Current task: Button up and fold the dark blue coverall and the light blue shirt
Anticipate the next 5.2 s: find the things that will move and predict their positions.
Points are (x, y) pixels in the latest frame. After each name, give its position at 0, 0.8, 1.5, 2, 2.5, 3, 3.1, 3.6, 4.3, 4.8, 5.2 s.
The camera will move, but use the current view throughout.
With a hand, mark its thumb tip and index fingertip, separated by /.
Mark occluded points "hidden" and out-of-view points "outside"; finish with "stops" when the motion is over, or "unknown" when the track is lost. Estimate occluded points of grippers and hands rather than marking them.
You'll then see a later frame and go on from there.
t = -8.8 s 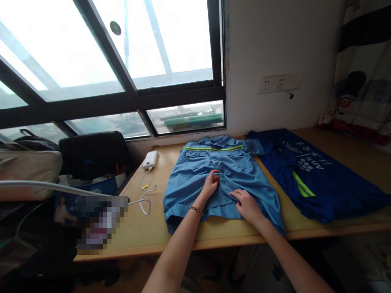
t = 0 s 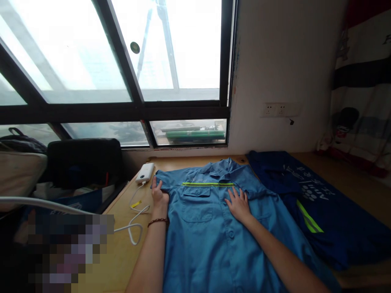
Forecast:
light blue shirt: (223, 218) (226, 219) (223, 216) (224, 203) (229, 209) (231, 222) (229, 223) (231, 225) (230, 223) (229, 226) (230, 221)
left hand: (163, 178)/(159, 172) (201, 181)/(197, 176) unknown
right hand: (227, 199)/(229, 188) (231, 200)/(233, 191) (248, 172)/(249, 170) (249, 136)/(249, 134) (278, 212)/(265, 202) (298, 235)/(283, 234) (298, 245)/(283, 240) (265, 253)/(260, 252) (277, 247)/(273, 250) (269, 281)/(261, 271) (249, 227)/(256, 234)

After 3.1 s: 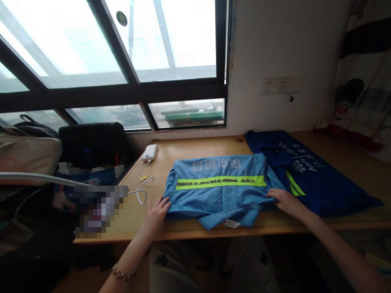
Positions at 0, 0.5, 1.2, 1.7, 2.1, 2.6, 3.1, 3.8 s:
left hand: (166, 215)/(176, 206) (211, 218)/(213, 214) (205, 198)/(205, 208) (196, 221)/(197, 220) (208, 194)/(204, 195) (206, 186)/(209, 180) (205, 196)/(202, 186) (164, 214)/(150, 211)
right hand: (277, 203)/(266, 201) (248, 207)/(244, 206) (258, 203)/(255, 205) (249, 226)/(244, 219) (236, 190)/(243, 195) (239, 190)/(238, 188) (240, 198)/(237, 185) (270, 195)/(275, 186)

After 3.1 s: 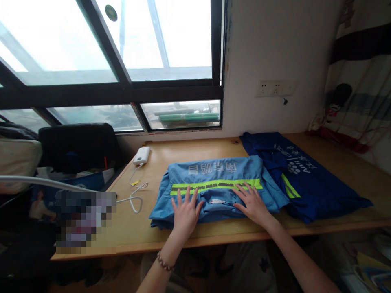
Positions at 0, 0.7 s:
left hand: (201, 201)/(197, 190) (157, 222)/(141, 219)
right hand: (237, 202)/(234, 189) (267, 198)/(272, 188)

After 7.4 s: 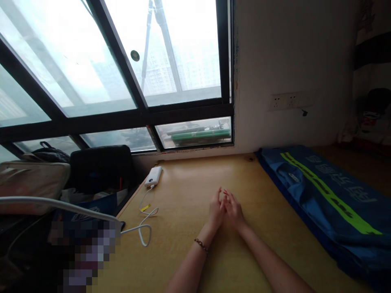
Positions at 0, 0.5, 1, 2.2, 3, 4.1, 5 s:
left hand: (223, 196)/(222, 188) (165, 184)/(159, 181) (151, 187)/(152, 183) (228, 205)/(233, 205) (229, 205)/(236, 210) stops
right hand: (226, 199)/(225, 190) (227, 197)/(221, 200) (227, 196)/(221, 200) (226, 203)/(227, 219) (224, 208)/(226, 225) stops

